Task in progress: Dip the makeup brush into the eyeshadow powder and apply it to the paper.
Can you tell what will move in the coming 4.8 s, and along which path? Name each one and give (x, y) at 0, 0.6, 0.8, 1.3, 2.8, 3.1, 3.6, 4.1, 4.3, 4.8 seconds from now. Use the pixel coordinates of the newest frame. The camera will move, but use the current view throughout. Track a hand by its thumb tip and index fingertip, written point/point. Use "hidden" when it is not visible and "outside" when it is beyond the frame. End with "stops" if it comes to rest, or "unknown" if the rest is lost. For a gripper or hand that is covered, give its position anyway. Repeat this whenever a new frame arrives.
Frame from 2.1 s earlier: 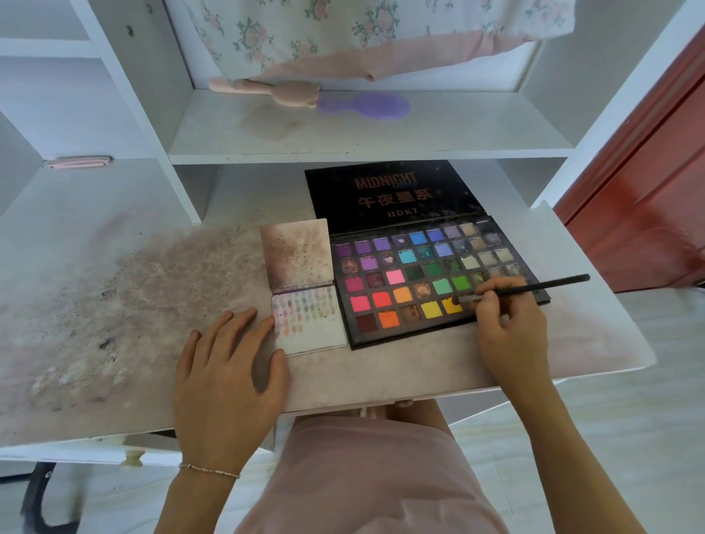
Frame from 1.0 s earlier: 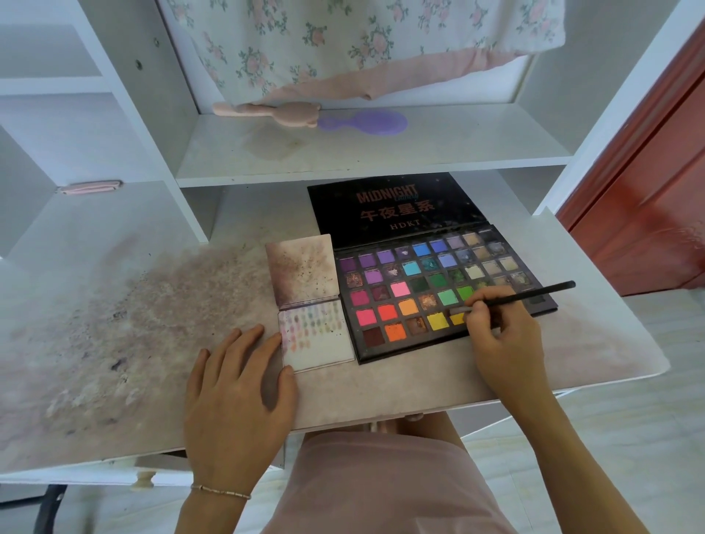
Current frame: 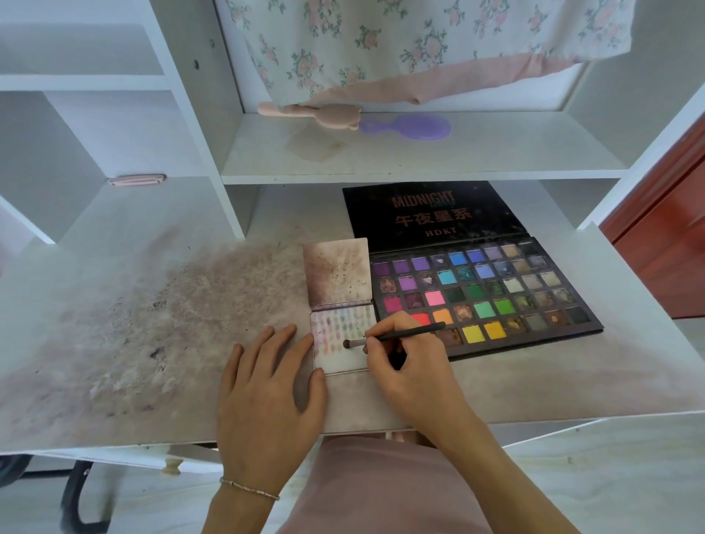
black makeup brush: (395, 335) (396, 336) (396, 337) (462, 337) (584, 317) (587, 319) (570, 322) (406, 326) (403, 329) (402, 331)
right hand: (363, 340)/(364, 338) (364, 340)/(366, 340) (363, 341)/(365, 341) (425, 334)/(414, 330) (538, 317)/(530, 319) (541, 317)/(532, 318) (525, 320)/(516, 318) (372, 330)/(374, 334) (369, 334)/(372, 337) (368, 336)/(371, 338)

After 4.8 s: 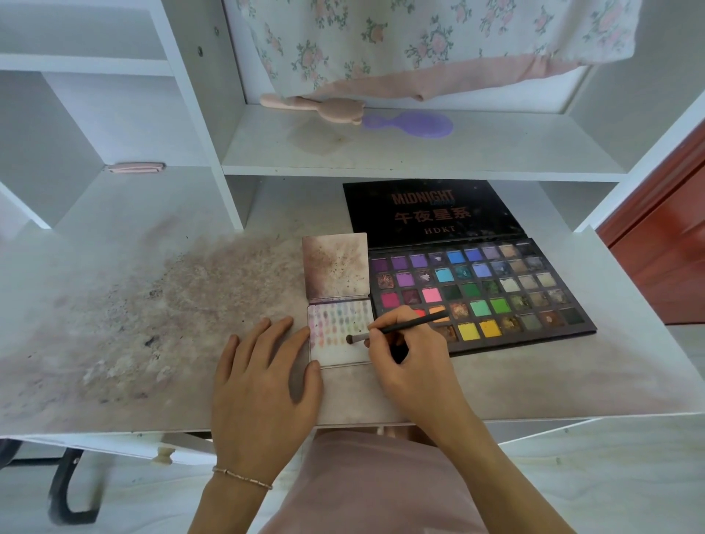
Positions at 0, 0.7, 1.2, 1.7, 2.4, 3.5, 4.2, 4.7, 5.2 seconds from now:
black makeup brush: (399, 326) (409, 325) (528, 327) (615, 306) (604, 308) (409, 322) (406, 326) (412, 327) (533, 326)
right hand: (365, 330)/(368, 332) (374, 327)/(375, 330) (485, 316)/(482, 309) (567, 307)/(558, 308) (558, 310)/(551, 312) (374, 325)/(375, 327) (371, 329)/(370, 330) (376, 328)/(376, 333) (485, 314)/(482, 313)

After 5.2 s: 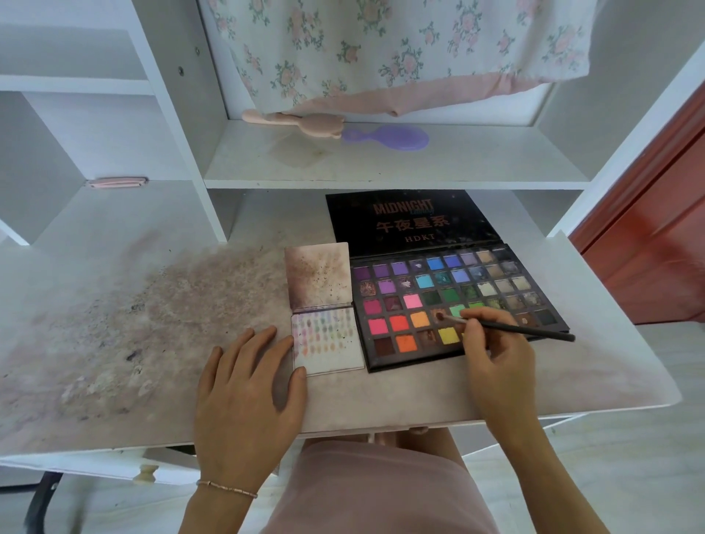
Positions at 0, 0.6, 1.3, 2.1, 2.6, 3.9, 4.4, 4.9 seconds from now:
black makeup brush: (507, 327) (590, 328) (591, 327) (405, 324) (393, 327) (493, 325) (614, 322) (606, 320)
right hand: (462, 318)/(458, 317) (553, 319)/(547, 315) (557, 318)/(549, 314) (371, 328)/(367, 334) (359, 332)/(357, 336) (453, 317)/(447, 317) (581, 314)/(569, 307) (575, 314)/(563, 309)

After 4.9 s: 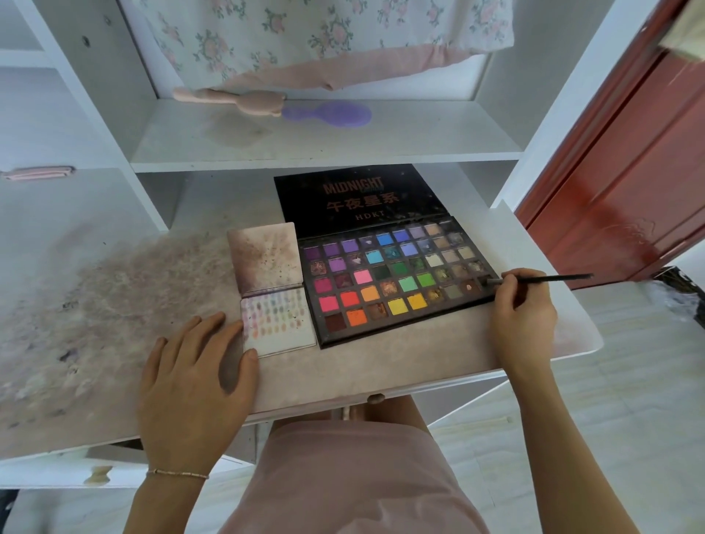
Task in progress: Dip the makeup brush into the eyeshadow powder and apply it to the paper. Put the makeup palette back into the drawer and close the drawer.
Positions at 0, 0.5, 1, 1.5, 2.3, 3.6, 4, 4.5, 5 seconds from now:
black makeup brush: (538, 280) (530, 282) (372, 297) (342, 302) (343, 306) (386, 286) (355, 274) (249, 273) (228, 267)
small paper swatch notebook: (272, 290) (272, 290) (272, 290) (272, 290) (272, 290) (271, 290) (275, 322) (191, 279) (182, 267)
left hand: (251, 351)/(234, 328) (250, 351)/(235, 328) (249, 352)/(237, 331) (248, 352)/(237, 331) (249, 353)/(237, 332) (242, 233)/(255, 232) (276, 353)/(283, 329) (187, 294)/(195, 264) (178, 269)/(184, 254)
right hand: (512, 276)/(502, 273) (498, 276)/(493, 272) (343, 301)/(338, 307) (319, 306)/(315, 321) (319, 308)/(315, 321) (358, 291)/(348, 294) (341, 289)/(330, 288) (246, 271)/(252, 265) (316, 226)/(312, 203)

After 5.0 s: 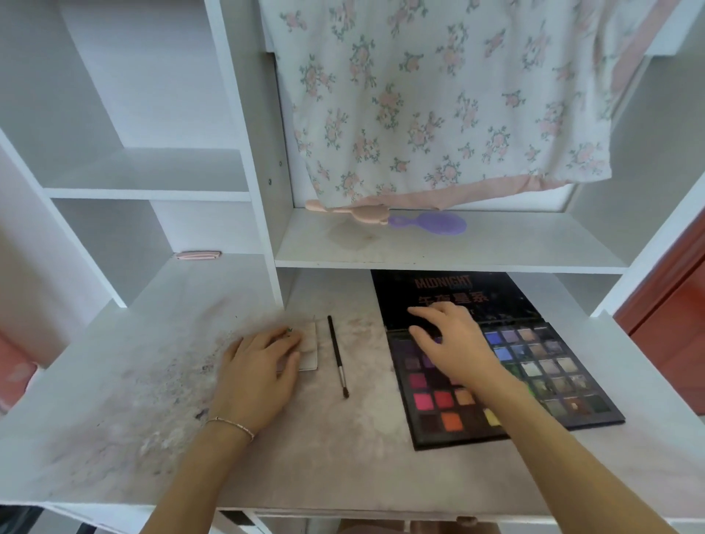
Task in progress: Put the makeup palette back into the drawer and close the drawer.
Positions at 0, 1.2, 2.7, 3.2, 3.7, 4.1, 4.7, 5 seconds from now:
black eyeshadow palette: (485, 346) (476, 428) (469, 408) (473, 357) (469, 362) stops
small paper swatch notebook: (295, 346) (290, 329) stops
white desk drawer: (468, 520) (468, 520) (468, 520) (468, 520) (464, 518) outside outside outside
left hand: (295, 348)/(298, 334) (407, 359)/(376, 324) (383, 463)/(381, 425) (413, 393)/(406, 363) (412, 476)/(403, 453) (406, 473)/(401, 444) (409, 469)/(401, 435) (407, 471)/(400, 435)
right hand: (412, 321)/(409, 299) (536, 334)/(546, 326) (518, 461)/(512, 407) (508, 387)/(503, 357) (461, 510)/outside outside outside outside

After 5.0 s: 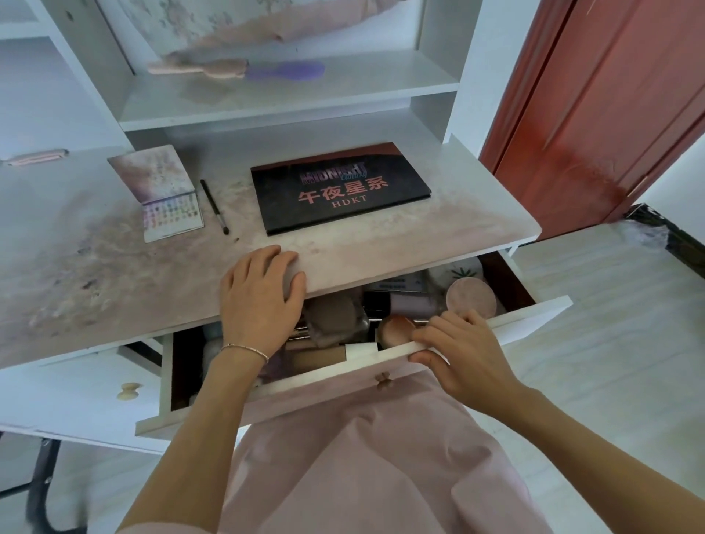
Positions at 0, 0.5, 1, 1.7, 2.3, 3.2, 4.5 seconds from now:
black eyeshadow palette: (338, 187) (338, 187) (340, 185) (351, 240) (360, 279) (380, 372) (355, 335)
white desk drawer: (372, 355) (384, 388) (363, 372) (363, 372) (363, 372) (363, 372) (368, 410)
left hand: (296, 274)/(289, 255) (294, 277)/(289, 256) (298, 277)/(291, 259) (288, 270)/(263, 245) (288, 314)/(259, 282) (280, 357)/(276, 355) (356, 446)/(353, 444)
right hand: (410, 347)/(416, 345) (431, 427)/(428, 417) (374, 203)/(365, 186) (415, 235)/(403, 227) (439, 267)/(454, 242) (444, 302)/(443, 318) (407, 409)/(416, 406)

